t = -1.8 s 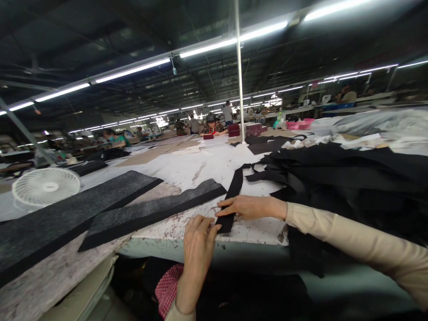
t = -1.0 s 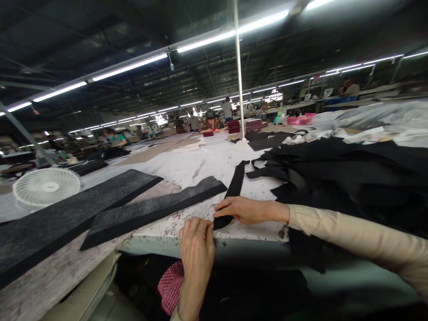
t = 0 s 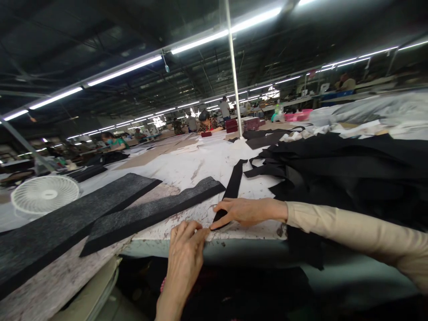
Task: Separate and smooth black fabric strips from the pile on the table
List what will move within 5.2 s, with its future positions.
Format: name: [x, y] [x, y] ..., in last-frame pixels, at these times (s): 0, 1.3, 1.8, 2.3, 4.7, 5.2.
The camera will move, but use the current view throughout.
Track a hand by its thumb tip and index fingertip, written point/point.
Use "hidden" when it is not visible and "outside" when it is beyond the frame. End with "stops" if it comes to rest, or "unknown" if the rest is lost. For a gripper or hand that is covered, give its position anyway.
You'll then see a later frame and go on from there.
black fabric strip: [155, 211] [155, 211] [155, 211] [166, 200] [171, 273] [177, 264]
right hand: [236, 214]/[211, 227] [250, 295]/[240, 306] unknown

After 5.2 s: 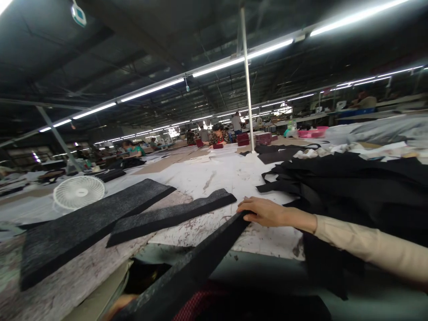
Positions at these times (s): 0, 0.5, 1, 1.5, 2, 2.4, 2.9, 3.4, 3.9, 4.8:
black fabric strip: [191, 272] [206, 255] [238, 229] [212, 249] [236, 256] [226, 255] [227, 254] [226, 254] [230, 248] [232, 249]
right hand: [245, 218]/[236, 215] [250, 231]/[238, 231] [257, 213]/[247, 208] [251, 205]/[240, 204] [250, 205]/[240, 204] [249, 208]/[242, 207] [254, 204]/[246, 205] [252, 205]/[250, 208] [253, 200]/[251, 201] [262, 205]/[244, 209]

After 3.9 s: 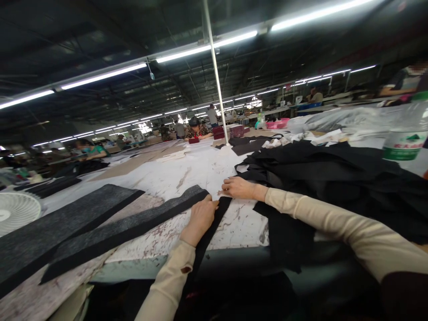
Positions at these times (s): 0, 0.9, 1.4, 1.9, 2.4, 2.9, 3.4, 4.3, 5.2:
black fabric strip: [203, 248] [205, 249] [209, 247] [207, 247] [210, 242] [208, 238] [212, 233] [206, 238] [210, 232]
left hand: [217, 207]/[219, 207] [203, 224]/[208, 224] [203, 220]/[208, 221] [207, 212]/[210, 212] [198, 232]/[205, 231] [193, 243]/[198, 238] [202, 218]/[204, 221] [191, 216]/[194, 219] [197, 227]/[203, 228]
right hand: [225, 194]/[224, 195] [234, 197]/[217, 204] [233, 195]/[214, 203] unknown

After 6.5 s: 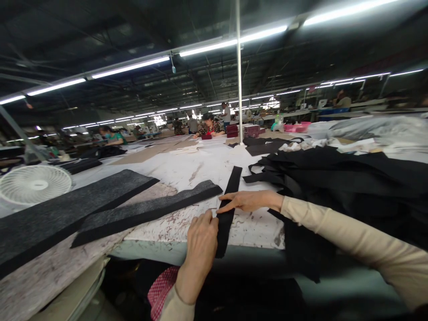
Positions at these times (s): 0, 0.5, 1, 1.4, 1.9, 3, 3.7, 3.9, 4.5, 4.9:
black fabric strip: [227, 214] [223, 214] [224, 214] [227, 206] [228, 205] [234, 191] stops
left hand: [213, 221]/[216, 224] [207, 230]/[210, 225] [208, 231]/[214, 232] [209, 232]/[212, 230] [208, 235]/[208, 234] [209, 222]/[212, 223] [201, 222]/[204, 223] [204, 225]/[205, 225] stops
right hand: [242, 204]/[217, 210] [238, 208]/[213, 212] [236, 210]/[212, 214] [238, 213]/[212, 225] [240, 213]/[212, 223] [233, 210]/[215, 213] [236, 212]/[213, 220] stops

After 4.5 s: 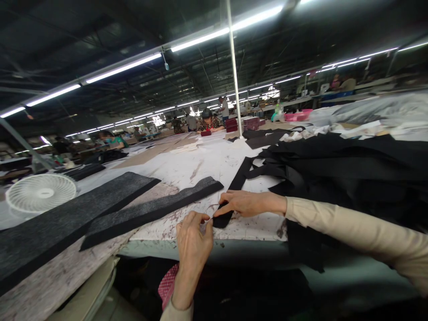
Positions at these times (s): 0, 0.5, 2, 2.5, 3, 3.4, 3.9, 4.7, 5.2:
black fabric strip: [235, 185] [235, 185] [230, 198] hidden hidden hidden hidden hidden hidden
black fabric strip: [152, 209] [152, 209] [152, 209] [152, 209] [147, 210] [146, 210] [141, 191] [156, 151] [146, 257]
left hand: [207, 221]/[209, 223] [204, 221]/[207, 224] [207, 255]/[214, 242] unknown
right hand: [237, 207]/[214, 216] [237, 207]/[214, 217] [215, 247]/[205, 235] [270, 282]/[256, 288] [208, 201]/[197, 192] [197, 188]/[196, 190] [189, 157]/[187, 160] [135, 84]/[135, 90] [195, 189]/[193, 196]

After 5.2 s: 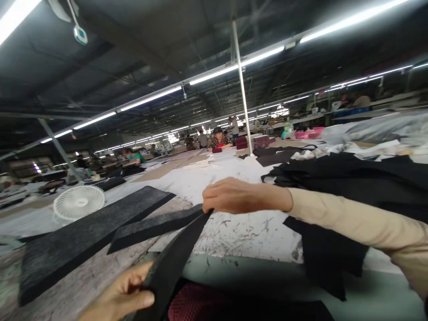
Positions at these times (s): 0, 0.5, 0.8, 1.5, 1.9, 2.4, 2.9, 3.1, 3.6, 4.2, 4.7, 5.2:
black fabric strip: [171, 263] [219, 269] [183, 253] [222, 261] [231, 261] [230, 259] [230, 258] [231, 255] [228, 258] [235, 262] stops
left hand: [155, 291]/[166, 271] [209, 215]/[214, 217] [195, 221]/[191, 210] [233, 219]/[235, 219] [236, 221]/[241, 219] [237, 219]/[242, 219] [239, 217]/[243, 217] [239, 213]/[243, 217] [238, 216]/[239, 215] [232, 228]/[237, 230] [230, 224]/[234, 227] [231, 224]/[233, 224]
right hand: [213, 204]/[211, 210] [215, 243]/[223, 247] [218, 251]/[211, 243] [243, 217]/[234, 209] [251, 205]/[244, 205] [249, 207]/[245, 211] [247, 208]/[246, 209] [248, 205]/[247, 207] [250, 206]/[242, 207] [257, 209]/[241, 214] [254, 201]/[239, 206] [249, 206]/[238, 207]

